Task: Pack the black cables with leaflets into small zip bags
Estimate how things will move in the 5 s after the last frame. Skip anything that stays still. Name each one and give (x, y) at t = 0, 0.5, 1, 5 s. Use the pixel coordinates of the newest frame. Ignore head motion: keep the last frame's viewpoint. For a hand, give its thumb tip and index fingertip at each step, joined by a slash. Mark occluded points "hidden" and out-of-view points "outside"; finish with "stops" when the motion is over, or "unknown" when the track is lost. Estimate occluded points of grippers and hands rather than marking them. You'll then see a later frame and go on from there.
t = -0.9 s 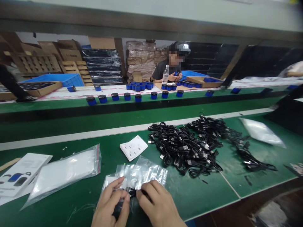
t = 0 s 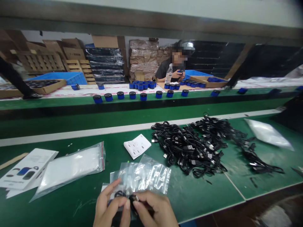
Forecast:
small clear zip bag: (115, 199) (123, 209) (123, 211) hidden
printed product leaflet: (117, 205) (118, 217) (121, 221) hidden
coiled black USB cable: (129, 201) (125, 215) (124, 211) hidden
right hand: (135, 202)/(131, 203) (132, 202)/(127, 211) (134, 215)/(129, 210) (134, 195)/(125, 190)

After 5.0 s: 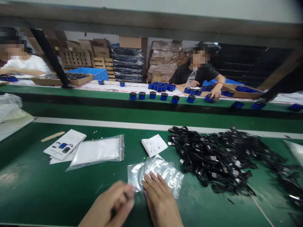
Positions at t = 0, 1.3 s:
small clear zip bag: (149, 175) (138, 170)
left hand: (133, 184)/(134, 178) (124, 161)/(124, 166)
right hand: (149, 189)/(141, 182) (154, 175)/(157, 157)

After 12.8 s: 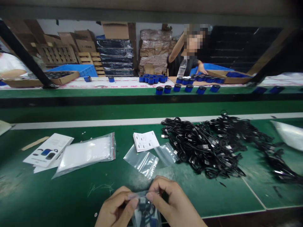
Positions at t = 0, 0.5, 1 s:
small clear zip bag: (144, 209) (146, 213) (146, 215)
coiled black USB cable: (144, 209) (147, 217) (148, 217)
right hand: (147, 193)/(152, 203) (146, 200)/(146, 208) (143, 197)/(151, 208)

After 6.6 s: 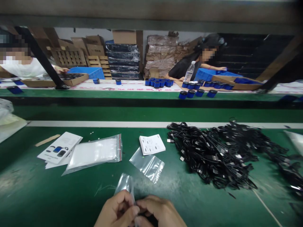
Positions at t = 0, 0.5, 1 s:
right hand: (140, 221)/(133, 211) (143, 221)/(129, 205) (145, 214)/(131, 213)

